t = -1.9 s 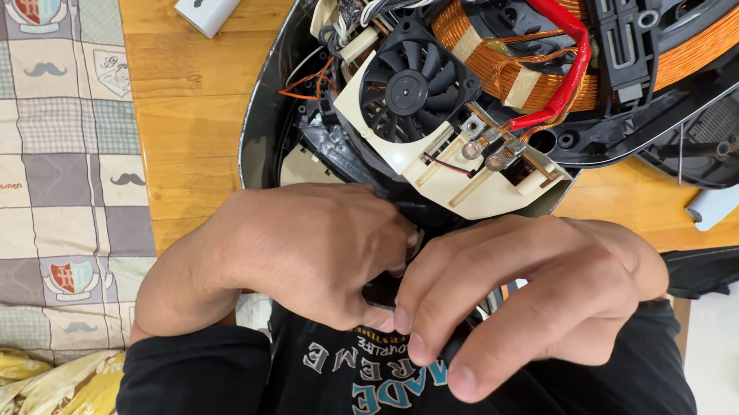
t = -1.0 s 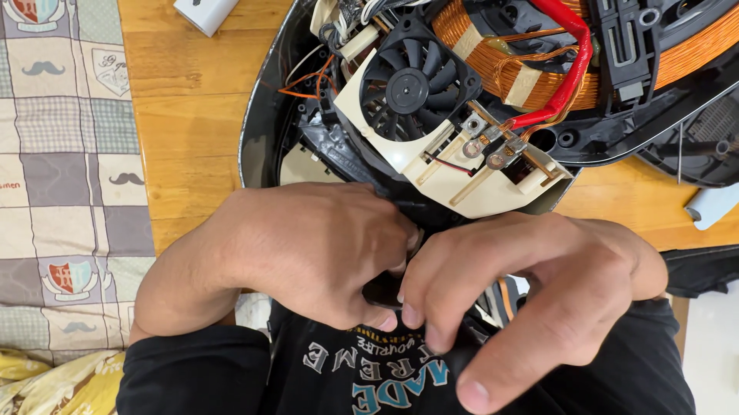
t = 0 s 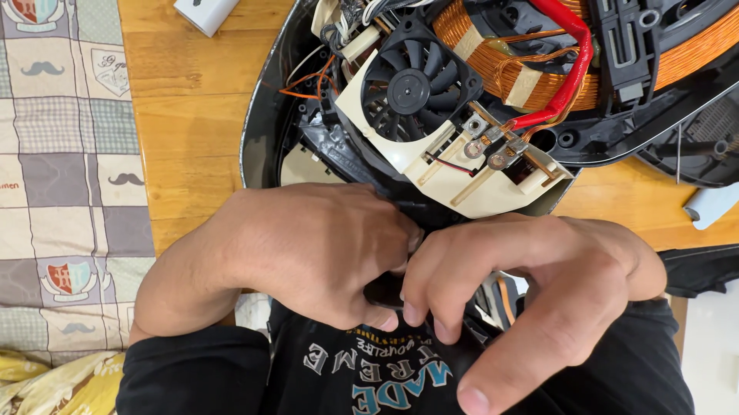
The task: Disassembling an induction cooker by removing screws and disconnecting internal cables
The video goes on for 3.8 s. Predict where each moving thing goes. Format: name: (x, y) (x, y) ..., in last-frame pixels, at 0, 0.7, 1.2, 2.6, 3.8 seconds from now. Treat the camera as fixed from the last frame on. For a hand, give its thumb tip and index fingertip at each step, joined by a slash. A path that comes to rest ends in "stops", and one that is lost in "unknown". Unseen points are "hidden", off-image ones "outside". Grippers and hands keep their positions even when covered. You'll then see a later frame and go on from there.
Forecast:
black-handled screwdriver: (463, 359) (457, 364) (461, 360) (436, 338) (446, 333)
right hand: (477, 402)/(478, 392) (486, 402)/(472, 403) (483, 409)/(476, 397) (423, 339)/(412, 392) (464, 398)/(432, 387)

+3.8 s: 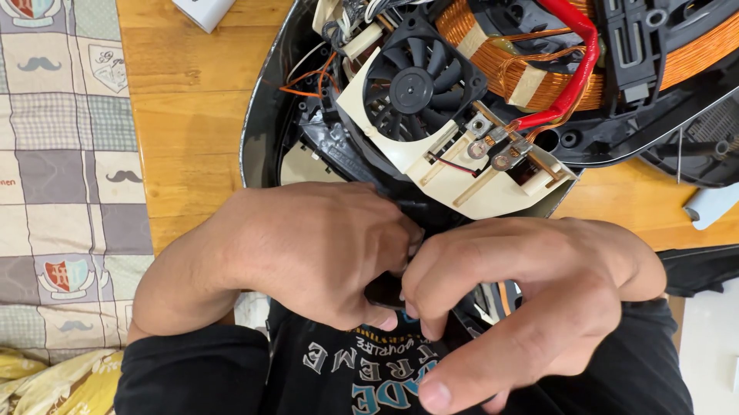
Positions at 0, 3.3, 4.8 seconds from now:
black-handled screwdriver: (453, 334) hidden (409, 355)
left hand: (384, 325)/(382, 283) (371, 309)/(387, 289) (358, 326)/(376, 285)
right hand: (470, 400)/(437, 389) (456, 365)/(442, 354) (426, 299)/(442, 300)

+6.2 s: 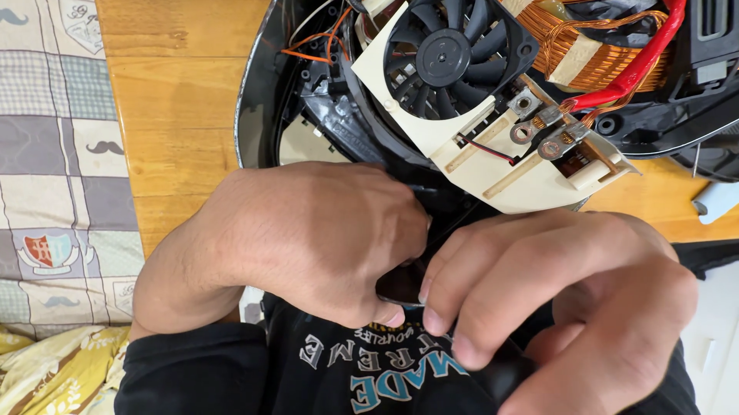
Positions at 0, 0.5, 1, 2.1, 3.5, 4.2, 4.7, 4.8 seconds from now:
black-handled screwdriver: (499, 378) (500, 386) (497, 393) (485, 385) (476, 380) (467, 389) stops
left hand: (390, 314)/(377, 269) (383, 318)/(405, 260) (386, 314)/(382, 274) (389, 288)/(388, 284) (391, 294)/(392, 283) (392, 302)/(386, 285) (391, 301)/(389, 287) (396, 298)/(388, 289)
right hand: (559, 357)/(514, 413) (541, 353)/outside (540, 361)/outside (523, 301)/(562, 304) (473, 337)/(493, 325) (477, 324)/(503, 369) (496, 322)/(531, 287) (472, 321)/(458, 355)

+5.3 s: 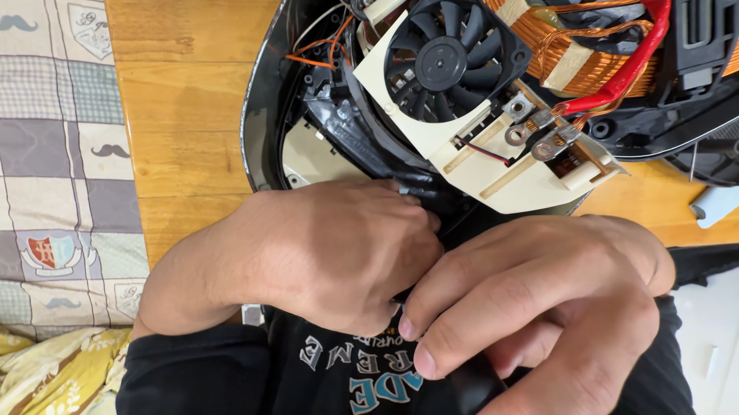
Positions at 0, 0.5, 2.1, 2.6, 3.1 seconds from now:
black-handled screwdriver: (473, 385) (500, 396) hidden outside outside
small silver screw: hidden hidden hidden (644, 337) (611, 312)
left hand: (399, 300)/(392, 295) (391, 297)/(393, 287) (422, 297)/(411, 295) outside/(685, 396) outside/(676, 399)
right hand: (537, 298)/(522, 303) (472, 324)/(453, 325) unknown

